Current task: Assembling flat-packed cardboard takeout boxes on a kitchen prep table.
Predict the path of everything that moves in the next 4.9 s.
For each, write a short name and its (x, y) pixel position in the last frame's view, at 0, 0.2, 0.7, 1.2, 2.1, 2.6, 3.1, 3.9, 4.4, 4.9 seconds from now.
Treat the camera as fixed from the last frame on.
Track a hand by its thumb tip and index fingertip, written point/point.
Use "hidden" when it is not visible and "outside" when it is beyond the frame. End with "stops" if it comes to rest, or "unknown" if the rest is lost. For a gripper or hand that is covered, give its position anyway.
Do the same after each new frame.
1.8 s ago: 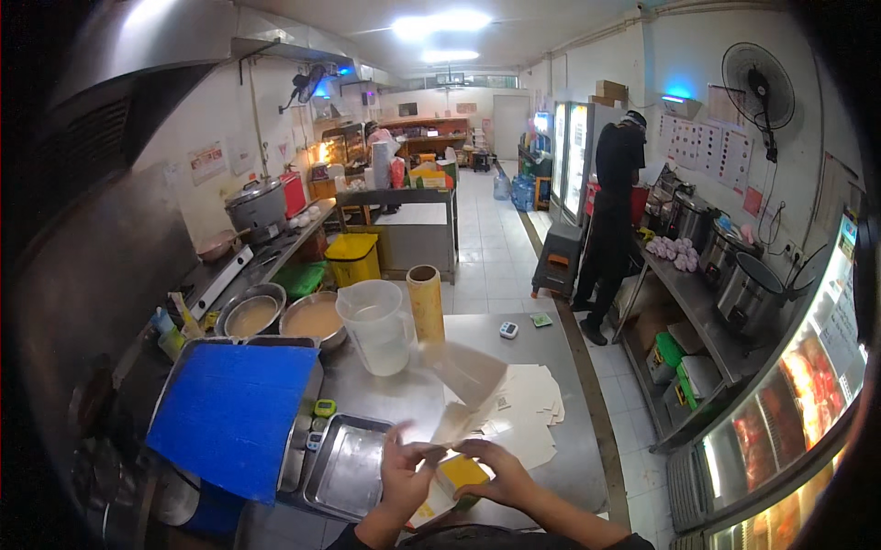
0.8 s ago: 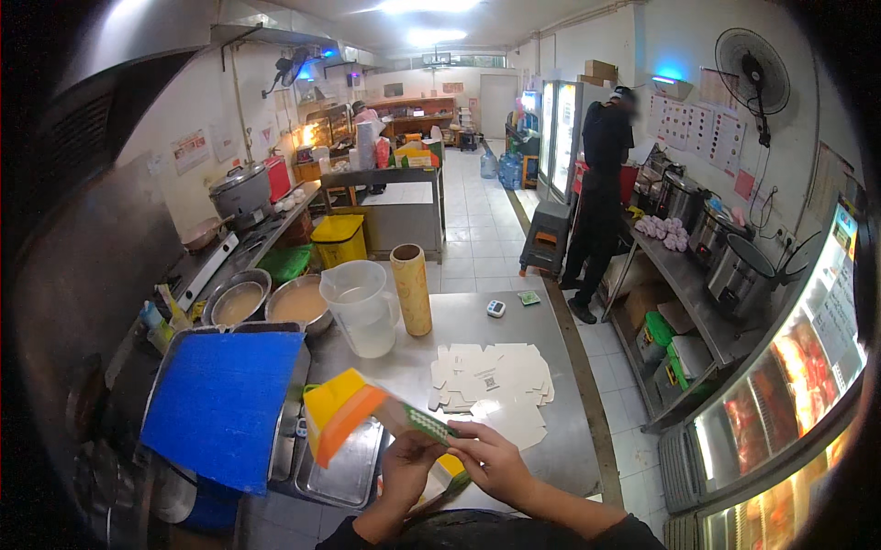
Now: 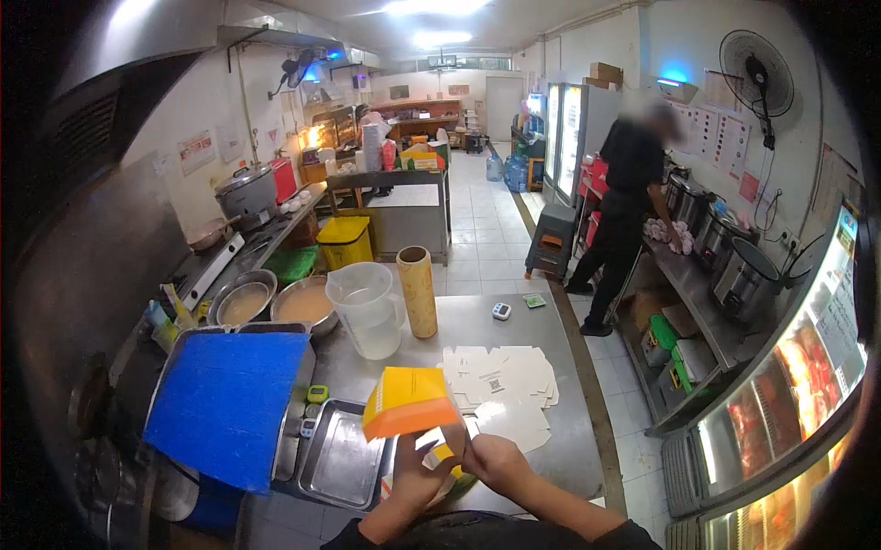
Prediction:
yellow, orange and white takeout box: (420, 412) (416, 417) (422, 426) (440, 448) (432, 446) (431, 473) (448, 461) (437, 425) (456, 457) (442, 453)
left hand: (457, 453)/(429, 422) (455, 469)/(419, 418) (452, 459)/(460, 446) (458, 467)/(459, 456) (415, 444)/(390, 416) (406, 439)/(404, 432) (440, 446)/(439, 435) (395, 422)/(393, 401) (448, 465)/(450, 448) (388, 436)/(416, 443)
right hand: (462, 454)/(476, 452) (460, 467)/(465, 462) (467, 446)/(469, 434) (468, 460)/(470, 457) (477, 467)/(480, 458) (471, 454)/(459, 438) (457, 439)/(458, 430) (474, 440)/(489, 382) (439, 478)/(450, 440) (457, 463)/(467, 427)

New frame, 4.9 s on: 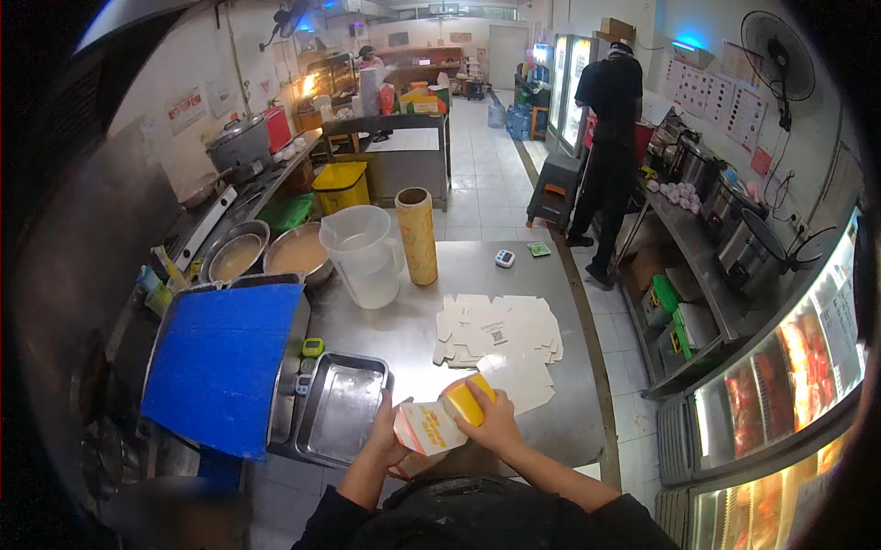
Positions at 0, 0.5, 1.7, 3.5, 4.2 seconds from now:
yellow, orange and white takeout box: (445, 417) (426, 427) (453, 438) stops
yellow, orange and white takeout box: (507, 352) (507, 352) (498, 368) (381, 355) (376, 395)
left hand: (386, 391)/(415, 398) (415, 449)/(393, 425) (407, 430)/(395, 405) (459, 416)/(455, 404) (446, 408)/(443, 395)
right hand: (457, 421)/(469, 382) (434, 449)/(443, 406) (530, 386)/(544, 369) (474, 408)/(472, 404) (464, 424)/(461, 419)

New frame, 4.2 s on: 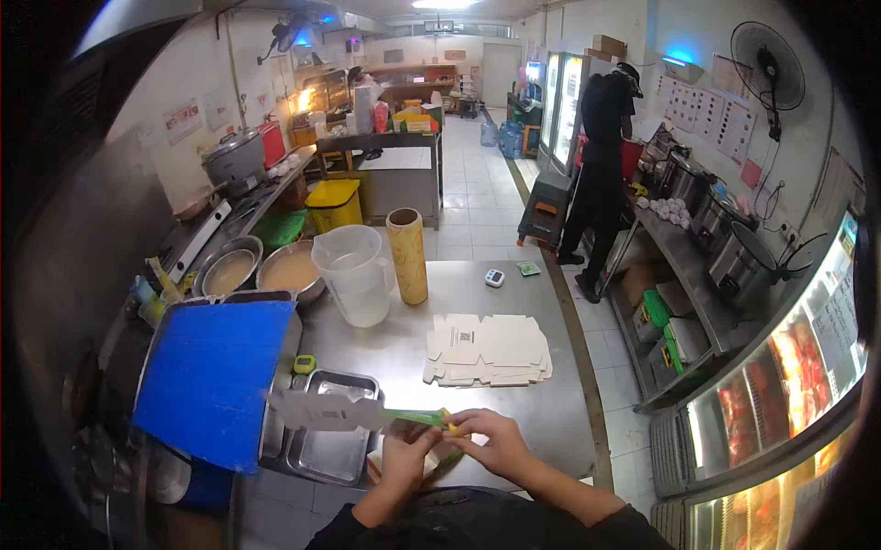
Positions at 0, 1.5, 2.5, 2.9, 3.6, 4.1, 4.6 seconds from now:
yellow, orange and white takeout box: (365, 412) (379, 432) (410, 403) (418, 423) (430, 442) (433, 445) (438, 448)
left hand: (435, 426)/(432, 413) (425, 444)/(410, 427) (444, 449)/(439, 436) (412, 439)/(412, 416) (412, 429)/(413, 421) (426, 434)/(423, 421) (440, 442)/(431, 421)
right hand: (453, 442)/(449, 436) (447, 443)/(442, 435) (440, 441)/(440, 408) (442, 445)/(437, 419) (448, 443)/(443, 423) (454, 437)/(454, 426) (455, 433)/(453, 420)

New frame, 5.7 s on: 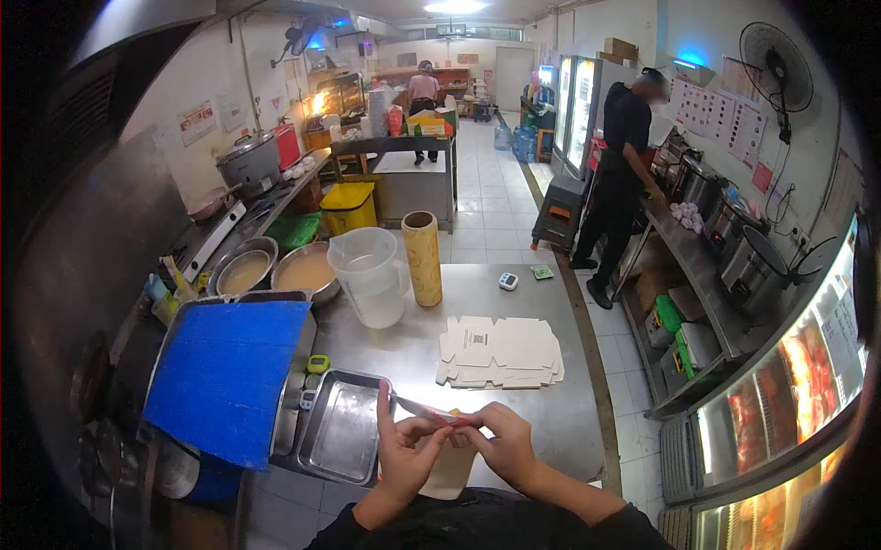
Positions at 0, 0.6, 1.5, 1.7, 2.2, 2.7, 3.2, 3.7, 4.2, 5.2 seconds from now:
yellow, orange and white takeout box: (443, 440) (445, 392) (443, 402) (449, 375) (442, 364) (405, 388) (398, 387) (419, 394) (422, 394) (434, 428)
left hand: (444, 432)/(380, 386) (401, 411)/(399, 390) (461, 456)/(466, 450) (445, 441)/(444, 437) (447, 439)/(447, 434) (451, 439)/(451, 430) (446, 438)/(445, 429) (447, 438)/(444, 431) (427, 424)/(415, 409) (452, 445)/(452, 437)
right hand: (460, 431)/(466, 422) (464, 450)/(461, 439) (471, 418)/(467, 425) (472, 424)/(468, 424) (465, 428)/(470, 433) (463, 439)/(470, 436) (457, 444)/(460, 432) (455, 455)/(470, 446) (446, 450)/(455, 424) (461, 445)/(461, 436)

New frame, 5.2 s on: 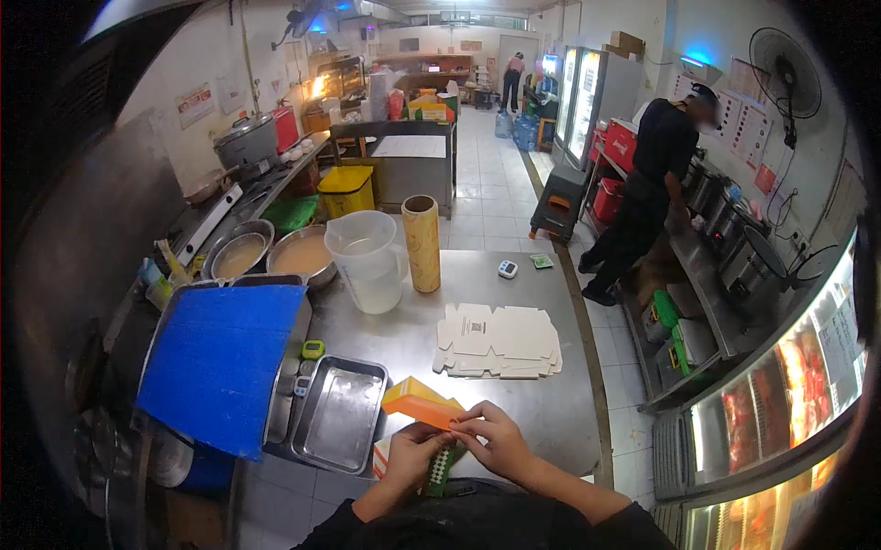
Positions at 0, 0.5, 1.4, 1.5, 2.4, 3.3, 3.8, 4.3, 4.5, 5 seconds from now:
yellow, orange and white takeout box: (431, 418) (430, 405) (445, 428) (447, 429) (432, 393) (431, 403) (434, 402) (424, 444) (427, 444) (442, 439)
left hand: (449, 436)/(449, 428) (434, 418)/(442, 405) (408, 405)/(405, 386) (414, 409)/(411, 388) (402, 401)/(391, 381) (428, 422)/(424, 399) (410, 402)/(422, 390) (399, 456)/(386, 442) (422, 478)/(416, 449) (431, 474)/(432, 445)
right hand: (459, 436)/(459, 428) (453, 431)/(465, 429) (468, 413)/(456, 392) (463, 414)/(455, 396) (457, 410)/(460, 371) (456, 412)/(469, 378) (451, 431)/(448, 365) (439, 453)/(446, 409) (437, 456)/(446, 415) (503, 365)/(507, 339)

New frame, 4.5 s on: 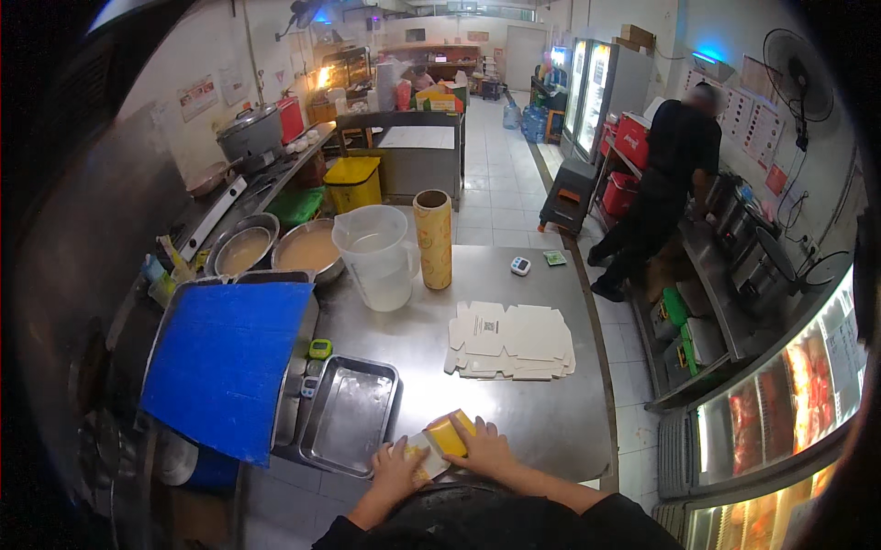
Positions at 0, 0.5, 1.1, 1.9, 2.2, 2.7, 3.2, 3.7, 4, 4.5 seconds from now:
yellow, orange and white takeout box: (436, 447) (455, 439) stops
flat white cardboard box blank: (509, 331) (509, 331) (506, 325) (510, 335) (509, 333) (509, 334) (507, 334) (508, 334) (513, 335) (556, 361)
right hand: (445, 458)/(455, 416) (511, 362)/(516, 336) (524, 363)/(515, 341) (539, 354)/(552, 324) (538, 357)/(550, 323) (538, 356)/(543, 322) (536, 356)/(538, 321) (535, 353)/(533, 316) (533, 336)/(537, 315) (583, 387)/(581, 369)

